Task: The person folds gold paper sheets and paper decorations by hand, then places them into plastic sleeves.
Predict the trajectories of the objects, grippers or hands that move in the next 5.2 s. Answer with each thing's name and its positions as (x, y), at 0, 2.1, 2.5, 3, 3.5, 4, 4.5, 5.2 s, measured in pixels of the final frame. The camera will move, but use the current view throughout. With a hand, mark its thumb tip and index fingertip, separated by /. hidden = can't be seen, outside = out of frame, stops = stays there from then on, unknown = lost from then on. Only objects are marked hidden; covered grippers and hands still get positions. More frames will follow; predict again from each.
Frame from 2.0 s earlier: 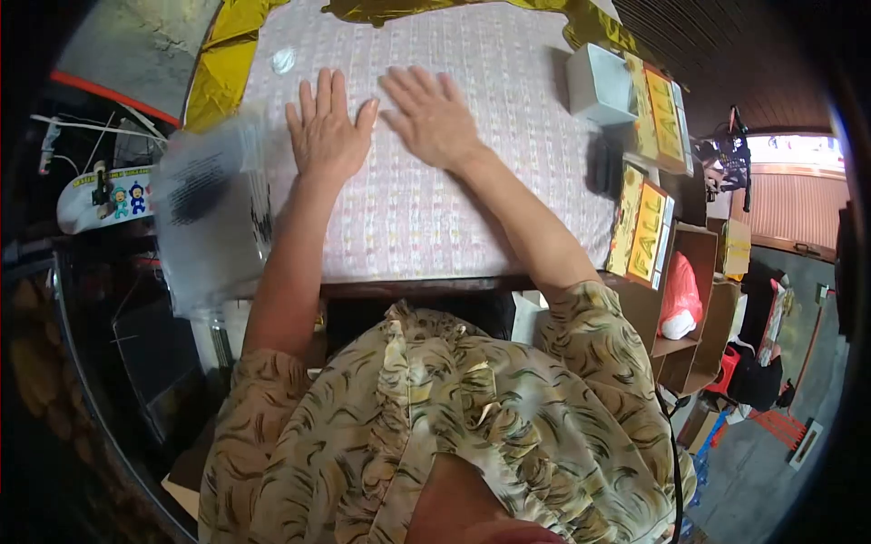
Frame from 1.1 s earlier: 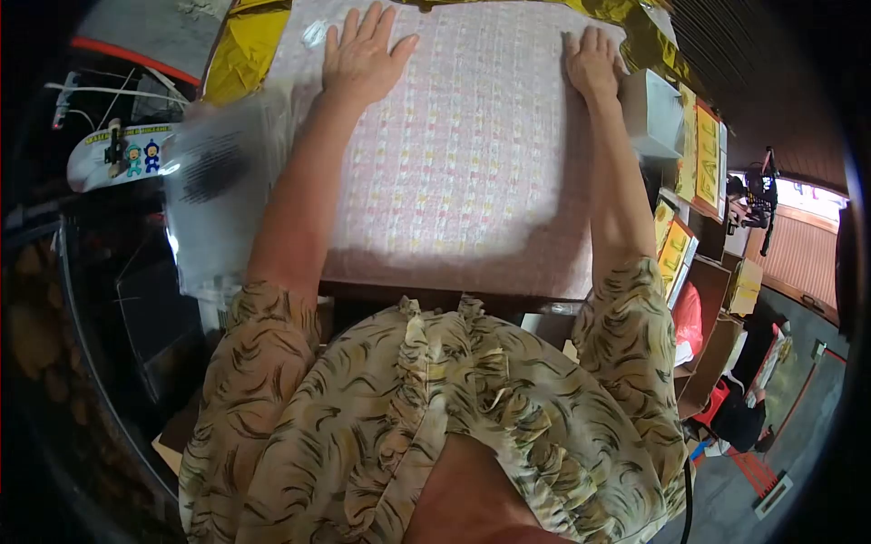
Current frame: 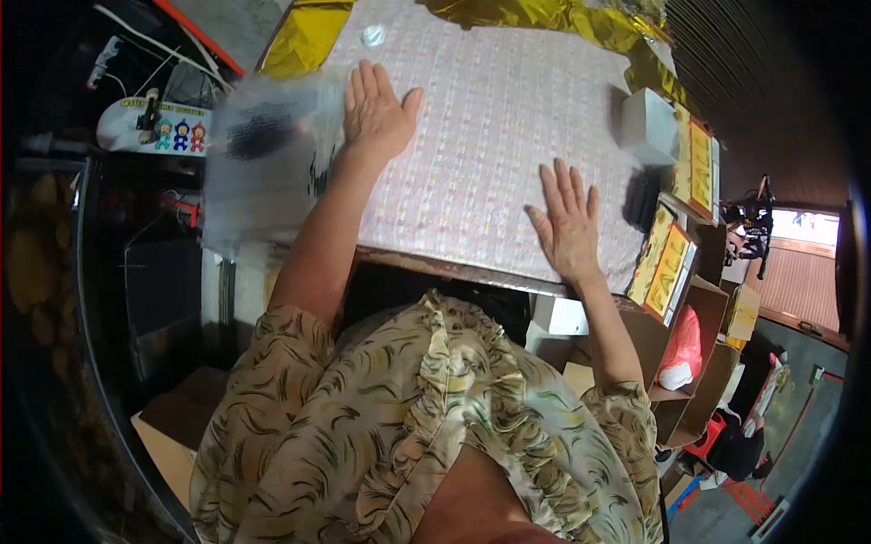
gold foil letter A balloon: hidden outside (497, 4) (480, 138) (471, 114) (383, 72) stops
gold foil letter F balloon: (306, 34) (306, 34) (306, 34) (306, 34) (325, 5) (328, 20) (330, 12) (327, 6)
left hand: (419, 93)/(375, 64) (534, 16)/outside outside (435, 60)/(430, 44) (329, 40)/(325, 33) (293, 60)/(292, 49) (298, 40)/(289, 45) (272, 40)/(273, 35)

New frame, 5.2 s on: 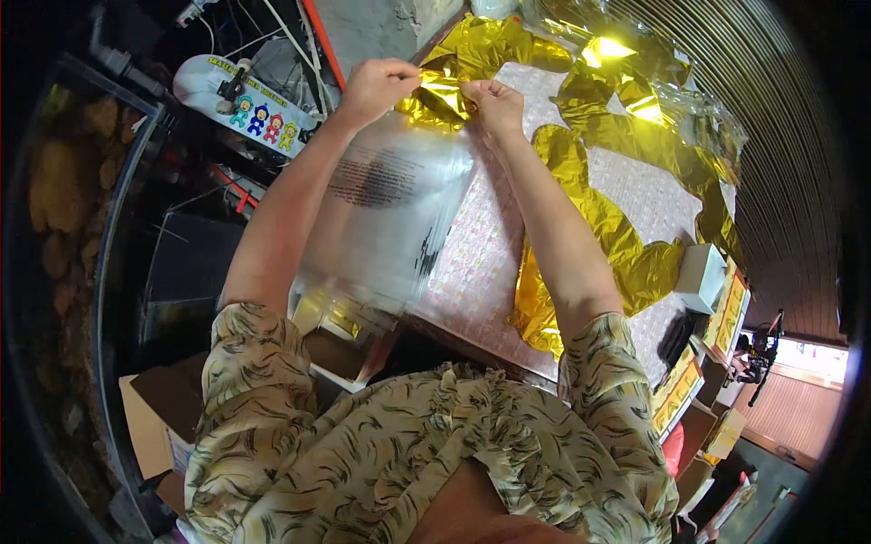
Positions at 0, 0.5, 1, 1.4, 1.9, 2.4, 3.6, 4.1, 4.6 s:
gold foil letter F balloon: (463, 61) (463, 60) (464, 63) (465, 58) (467, 55) (476, 45) (514, 33) (601, 90) (688, 180)
left hand: (416, 84)/(416, 78) (437, 64)/(423, 89) (440, 77)/(429, 83) (442, 78)/(435, 84) (438, 75)/(432, 82) (475, 83)/(471, 64) (494, 58)/(491, 51) unknown
right hand: (464, 80)/(466, 86) (444, 91)/(444, 90) (448, 100)/(457, 91) (462, 81)/(468, 83) (466, 72)/(470, 78) (498, 20)/(505, 30) outside/(547, 3) unknown

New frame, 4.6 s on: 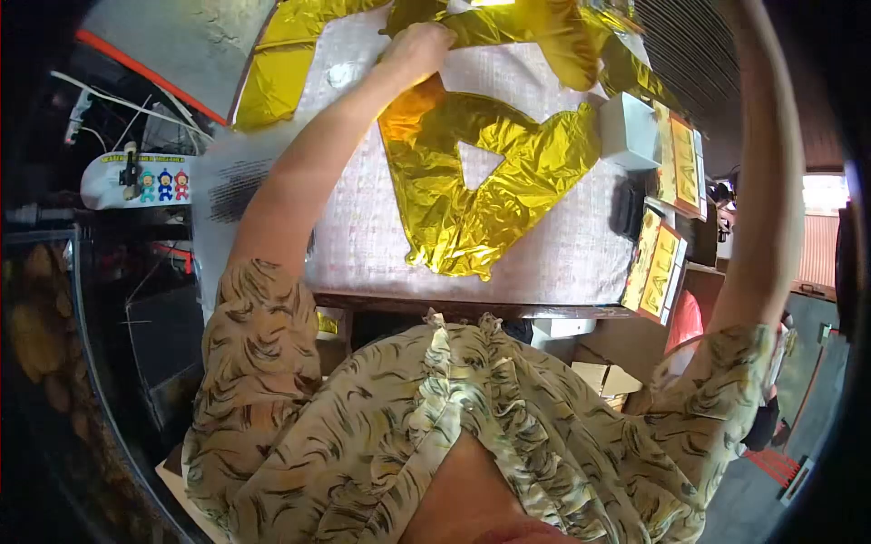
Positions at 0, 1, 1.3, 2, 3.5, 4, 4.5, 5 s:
gold foil letter F balloon: (561, 38) (507, 147) (510, 144) (511, 144) hidden (495, 148) stops
left hand: (451, 43)/(450, 38) outside outside outside unknown

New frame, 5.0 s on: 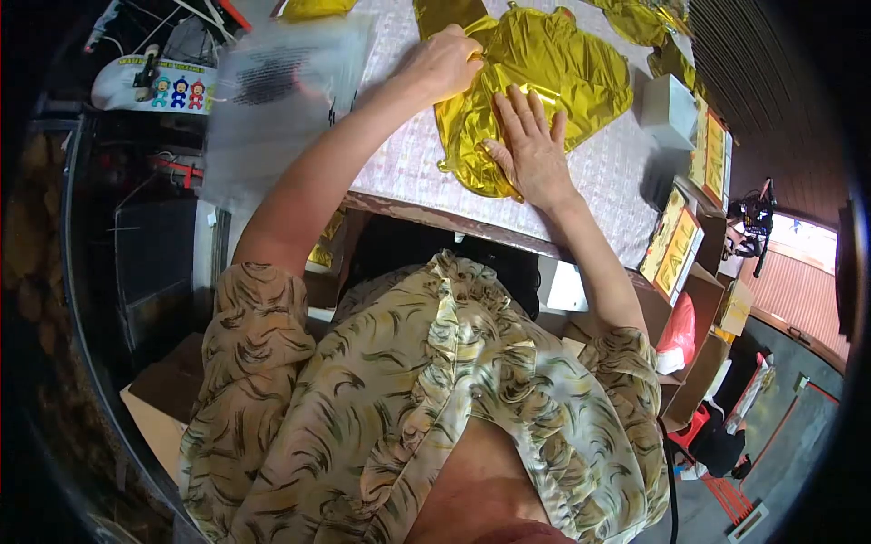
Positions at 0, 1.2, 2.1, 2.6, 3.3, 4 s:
left hand: (479, 64)/(474, 46) (531, 5)/outside (467, 77)/(472, 58) (484, 81)/(488, 59) (510, 60)/(508, 40) (558, 67)/(558, 41)
right hand: (487, 142)/(501, 95) (484, 142)/(501, 94) (501, 131)/(519, 91) stops

